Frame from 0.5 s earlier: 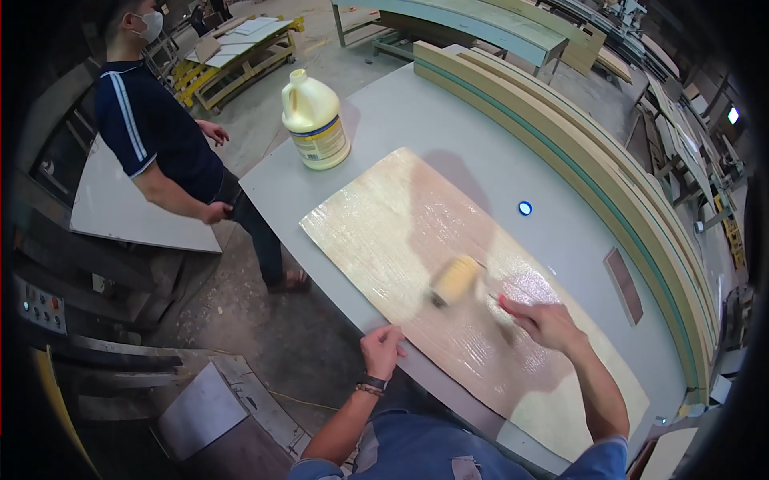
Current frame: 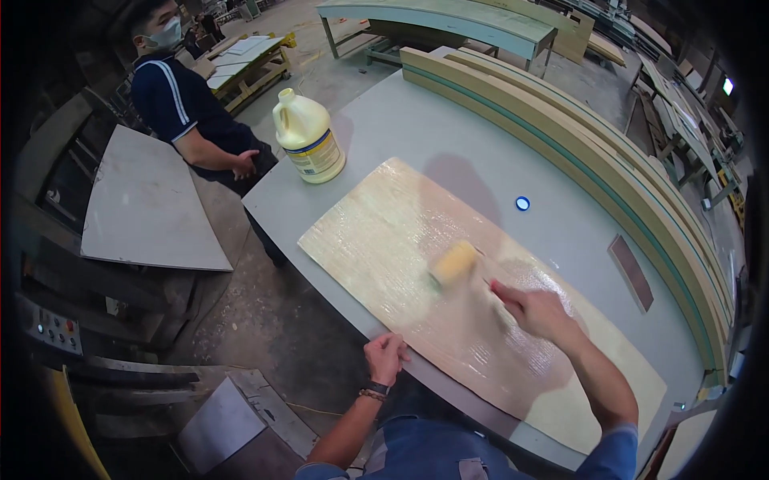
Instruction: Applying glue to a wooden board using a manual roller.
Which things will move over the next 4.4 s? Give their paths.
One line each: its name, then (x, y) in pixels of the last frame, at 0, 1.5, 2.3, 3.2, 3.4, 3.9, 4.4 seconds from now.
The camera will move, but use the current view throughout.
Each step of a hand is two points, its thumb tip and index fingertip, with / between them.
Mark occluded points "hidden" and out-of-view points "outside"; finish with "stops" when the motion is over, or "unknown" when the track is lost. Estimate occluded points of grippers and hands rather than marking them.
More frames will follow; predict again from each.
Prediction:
glue roller with red handle: (454, 264) (478, 245) (693, 382) (683, 435) (678, 442) hidden hidden
thin wood veneer sheet: (469, 298) (469, 298) (469, 298) (469, 298) (469, 298) (489, 295) (489, 295)
left hand: (400, 336)/(404, 340) (383, 336)/(387, 333) (392, 330)/(399, 320) (404, 324)/(408, 315) (403, 323)/(403, 312) (399, 320)/(399, 309) (397, 321)/(395, 309)
right hand: (506, 302)/(495, 284) (534, 302)/(534, 279) (616, 430)/(616, 419) (613, 423)/(619, 427) (630, 422)/(627, 433) (600, 465)/(593, 464) (594, 459)/(586, 457)

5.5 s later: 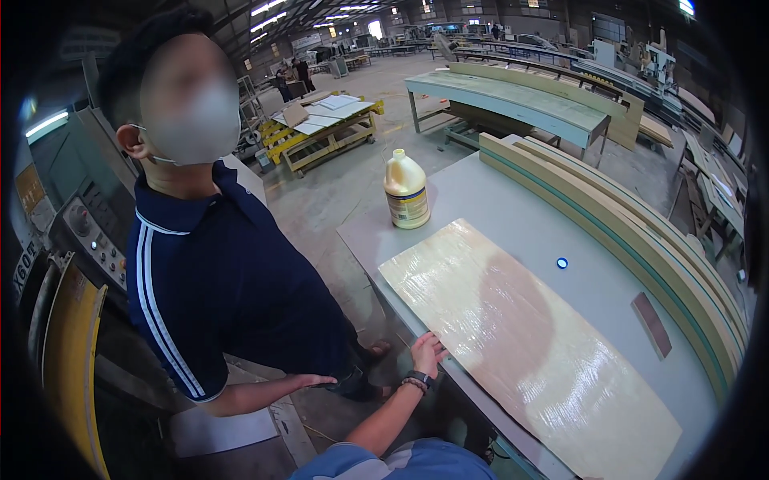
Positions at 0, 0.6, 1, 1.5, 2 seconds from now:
left hand: (435, 337)/(434, 332) (433, 328)/(432, 321) (428, 315)/(429, 314) (430, 305)/(430, 305) (434, 296)/(434, 296)
right hand: outside outside outside (649, 463)/(646, 470) (655, 448)/(654, 456)

